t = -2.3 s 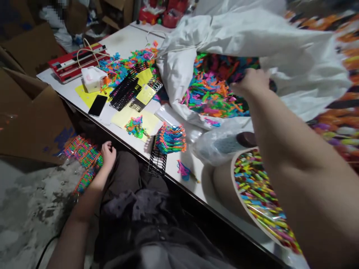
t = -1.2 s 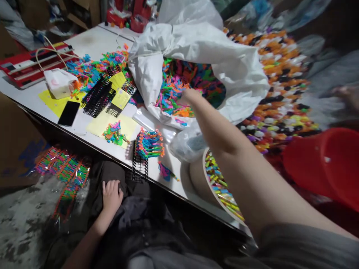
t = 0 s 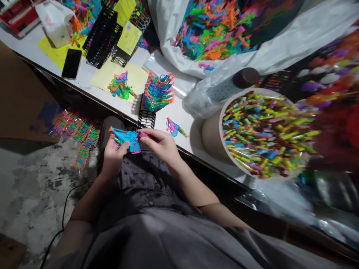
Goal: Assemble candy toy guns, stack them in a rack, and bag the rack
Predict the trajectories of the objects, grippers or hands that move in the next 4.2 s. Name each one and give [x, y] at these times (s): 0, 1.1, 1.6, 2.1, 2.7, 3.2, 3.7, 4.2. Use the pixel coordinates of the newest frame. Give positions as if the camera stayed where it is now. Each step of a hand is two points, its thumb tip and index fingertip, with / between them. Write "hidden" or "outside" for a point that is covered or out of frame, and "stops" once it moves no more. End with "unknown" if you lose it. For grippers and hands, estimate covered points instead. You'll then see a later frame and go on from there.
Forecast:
blue toy gun: [127, 139] [130, 142] [132, 141] [130, 140] [127, 139] [123, 53] stops
pink and green toy gun: hidden hidden hidden hidden hidden [111, 135] [113, 137] [126, 145]
pink candy tube: [142, 134] [147, 133] [147, 134] [146, 134] hidden hidden [130, 65] [130, 65]
left hand: [130, 140]/[124, 138] [134, 143]/[127, 141] [133, 141]/[125, 140] [132, 139]/[125, 141] [129, 134]/[126, 137] [106, 128]/[105, 126] [116, 136]/[111, 132] [130, 143]/[122, 139]
right hand: [140, 139]/[138, 133] [150, 133]/[143, 131] [146, 136]/[141, 130] [143, 136]/[138, 131] [137, 130]/[133, 129] [130, 57]/[130, 39] unknown

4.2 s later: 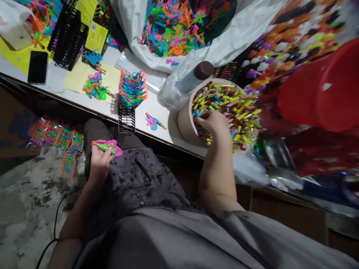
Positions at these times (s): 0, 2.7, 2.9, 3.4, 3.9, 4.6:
pink and green toy gun: [108, 148] [139, 174] [129, 168] [125, 157] [121, 140] [121, 105]
pink and blue toy gun: [152, 121] [152, 121] [152, 121] [174, 124] [144, 111] [133, 108]
blue candy tube: [197, 114] [129, 175] [124, 168] [114, 154] hidden hidden
left hand: [111, 146]/[103, 143] [128, 178]/[131, 168] [121, 173]/[123, 173] [112, 155]/[115, 152] [116, 140]/[115, 137] [119, 109]/[116, 107]

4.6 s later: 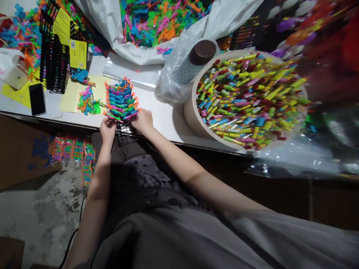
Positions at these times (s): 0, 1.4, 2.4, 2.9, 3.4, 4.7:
pink and green toy gun: [117, 117] [122, 114] [128, 115] [129, 113] [128, 115] hidden
pink and blue toy gun: [130, 116] [133, 113] [138, 111] [139, 109] [137, 111] [134, 117]
black rack of toy guns: [122, 106] [125, 106] [129, 104] [129, 102] [128, 104] [126, 108]
left hand: [116, 121]/[112, 119] [121, 119]/[115, 113] [125, 120]/[121, 115] [126, 119]/[122, 114] [119, 120]/[118, 118] unknown
right hand: [133, 118]/[133, 117] [133, 115]/[134, 112] [136, 115]/[138, 114] [136, 114]/[139, 114] [139, 119]/[139, 117] [135, 141]/[130, 141]

